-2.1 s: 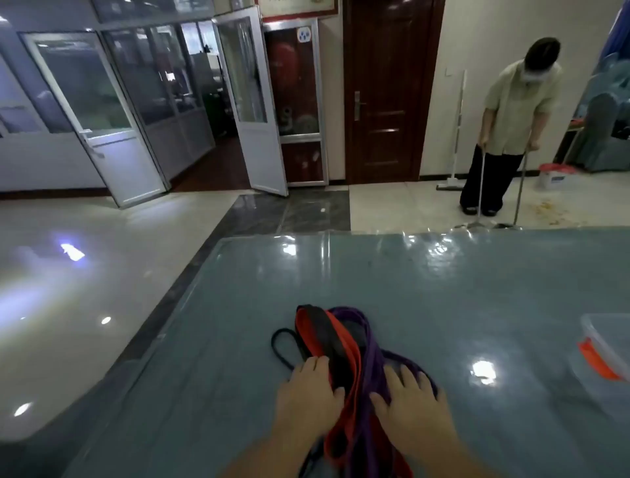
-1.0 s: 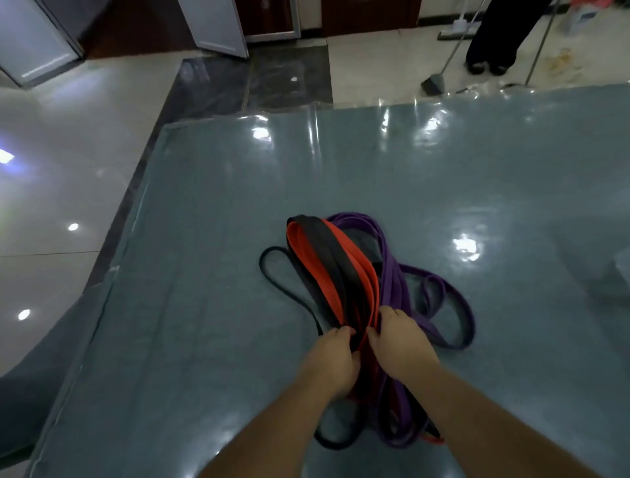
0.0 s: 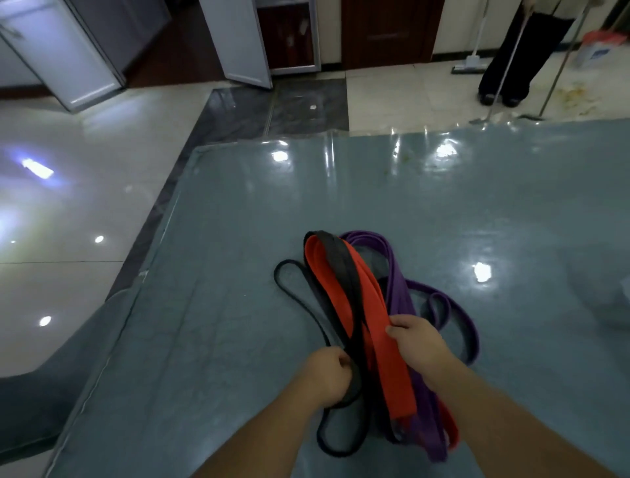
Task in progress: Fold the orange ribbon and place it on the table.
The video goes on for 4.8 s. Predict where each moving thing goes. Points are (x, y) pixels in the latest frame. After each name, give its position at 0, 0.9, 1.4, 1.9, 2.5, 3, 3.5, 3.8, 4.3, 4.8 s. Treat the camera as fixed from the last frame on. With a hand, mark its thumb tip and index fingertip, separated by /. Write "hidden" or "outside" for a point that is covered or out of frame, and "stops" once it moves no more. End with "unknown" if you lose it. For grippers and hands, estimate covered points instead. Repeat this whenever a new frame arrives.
orange ribbon band: (379, 330) (406, 336) (455, 339) (464, 257) (470, 264) (532, 141) (451, 267) (478, 290) (481, 222) (486, 315)
wide black ribbon band: (352, 310) (362, 372) stops
left hand: (344, 365)/(348, 365) (405, 247)/(413, 252) (416, 264)/(429, 273) (424, 245)/(428, 214) (404, 95)/(425, 102) outside outside/(449, 8) outside outside (452, 241)/(473, 236)
right hand: (388, 331)/(378, 331) (449, 277)/(425, 300) (442, 199)/(429, 207) (534, 19)/(529, 49) unknown

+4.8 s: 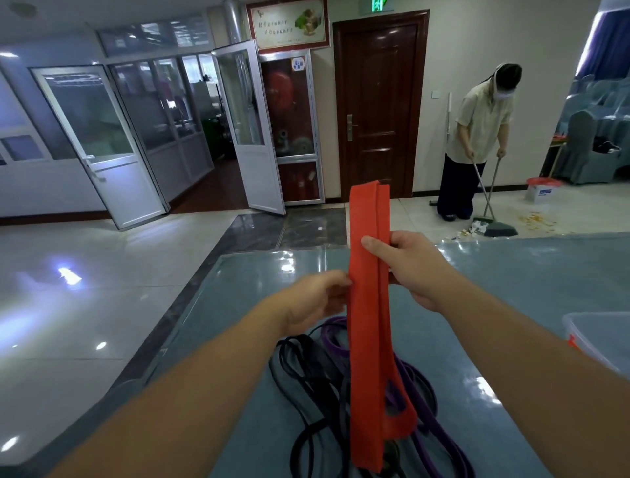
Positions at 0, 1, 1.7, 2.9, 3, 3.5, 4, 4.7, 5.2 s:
orange ribbon band: (369, 320) (410, 349) (385, 358) outside outside hidden hidden hidden hidden
left hand: (350, 284)/(365, 285) (407, 279)/(410, 273) (377, 284)/(379, 279) outside outside outside outside outside unknown
right hand: (365, 238)/(360, 245) (433, 259)/(407, 281) (372, 339)/(383, 315) outside outside unknown

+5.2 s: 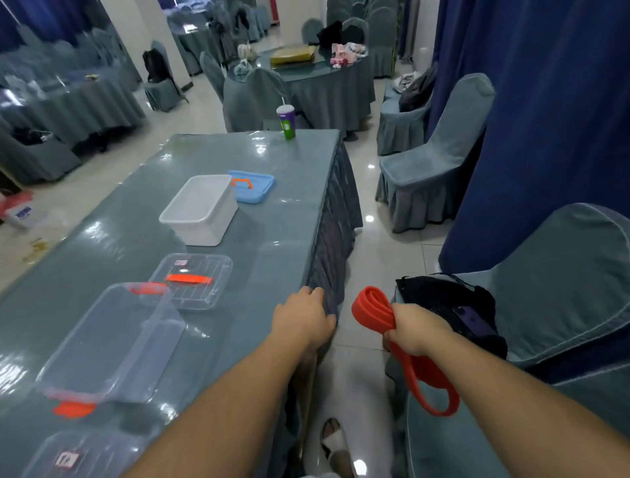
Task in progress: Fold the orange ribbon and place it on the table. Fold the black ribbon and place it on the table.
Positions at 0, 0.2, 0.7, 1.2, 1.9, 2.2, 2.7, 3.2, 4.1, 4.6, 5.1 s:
orange ribbon band: (402, 353) (381, 302) (330, 228) (305, 202) (257, 200) (255, 210) (257, 202) (259, 193) hidden hidden hidden
left hand: (333, 314)/(321, 298) (322, 276)/(313, 266) (290, 241)/(284, 237) (266, 219)/(257, 219) (254, 233)/(241, 239) (259, 248)/(244, 255) (261, 250)/(246, 257) (242, 252)/(226, 257) outside outside unknown
right hand: (386, 336)/(393, 325) (366, 291)/(372, 283) (321, 223)/(324, 219) (298, 202)/(297, 202) (255, 211)/(252, 214) (260, 225)/(251, 228) (270, 234)/(239, 225) (246, 236)/(227, 233) outside outside outside

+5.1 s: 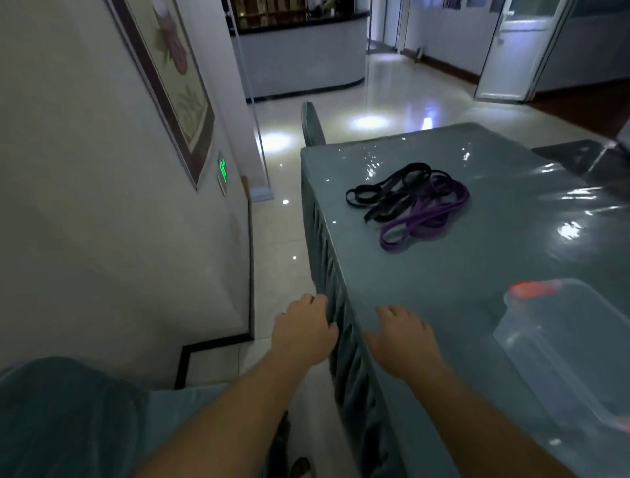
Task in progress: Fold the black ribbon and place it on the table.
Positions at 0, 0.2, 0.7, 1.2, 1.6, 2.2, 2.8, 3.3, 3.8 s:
wide black ribbon band: (399, 194) (399, 194) (399, 194) (399, 194) (399, 194) (399, 194) (399, 194) (393, 190) (394, 158)
left hand: (335, 320)/(324, 306) (314, 276)/(308, 261) (282, 232)/(277, 227) (276, 170)/(271, 164) (307, 162)/(305, 161) (349, 175)/(352, 175) (362, 186)/(369, 186) (365, 183)/(374, 184) (378, 150)/(396, 144)
right hand: (365, 329)/(379, 315) (341, 273)/(354, 261) (295, 210)/(309, 197) (291, 170)/(300, 162) (323, 175)/(334, 174) (360, 193)/(376, 196) (375, 217)/(388, 214) (374, 203)/(374, 207) (383, 149)/(392, 144)

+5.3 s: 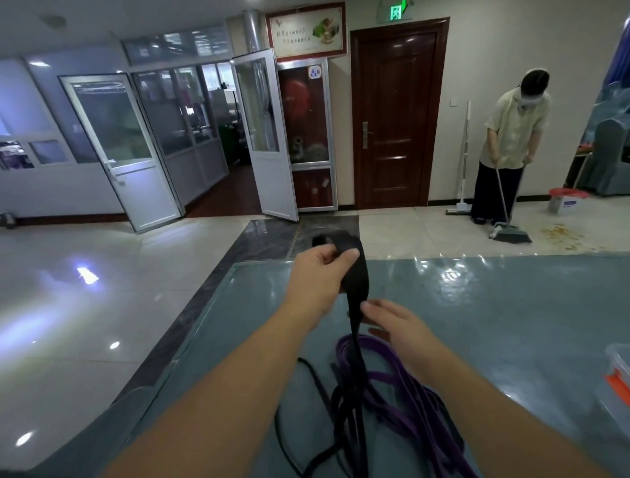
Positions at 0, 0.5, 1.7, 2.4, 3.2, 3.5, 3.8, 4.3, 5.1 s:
wide black ribbon band: (354, 306) (370, 340) (376, 341) (384, 330) (386, 335) (380, 330) (381, 356) (404, 462) outside
thin black ribbon band: (310, 424) (310, 424) (310, 424) (310, 424) (310, 424) (310, 424) (310, 424) (310, 424) (310, 462)
left hand: (353, 251)/(358, 254) (356, 307)/(367, 308) (356, 249)/(368, 265) (381, 284)/(381, 267) (395, 304)/(388, 288) (389, 281)/(386, 271) (382, 290)/(376, 285) (317, 425)/(315, 428) outside
right hand: (358, 305)/(351, 304) (357, 287)/(368, 290) (379, 305)/(377, 301) (398, 266)/(390, 265) (392, 246)/(388, 241) (381, 311)/(376, 303) (364, 373)/(357, 357) (368, 426)/(371, 442) (379, 471)/outside

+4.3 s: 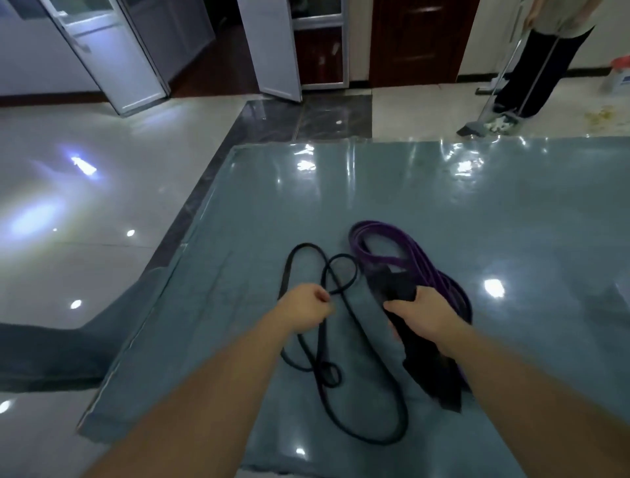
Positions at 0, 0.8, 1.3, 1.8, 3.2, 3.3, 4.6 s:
wide black ribbon band: (418, 335) (418, 373) (407, 314) (415, 231) (505, 176) (510, 184) (461, 251)
thin black ribbon band: (330, 350) (321, 330) (313, 328) (320, 319) (438, 230) (444, 236) (386, 306)
left hand: (333, 304)/(331, 306) (336, 390)/(337, 388) (325, 243)/(328, 261) (380, 124)/(380, 124) (398, 280)/(402, 276) (407, 286)/(409, 279) (365, 170)/(375, 168)
right hand: (387, 306)/(389, 319) (392, 341)/(395, 349) (392, 282)/(395, 287) (397, 166)/(396, 164) (513, 46)/(508, 51) (521, 59)/(513, 67) (435, 193)/(431, 194)

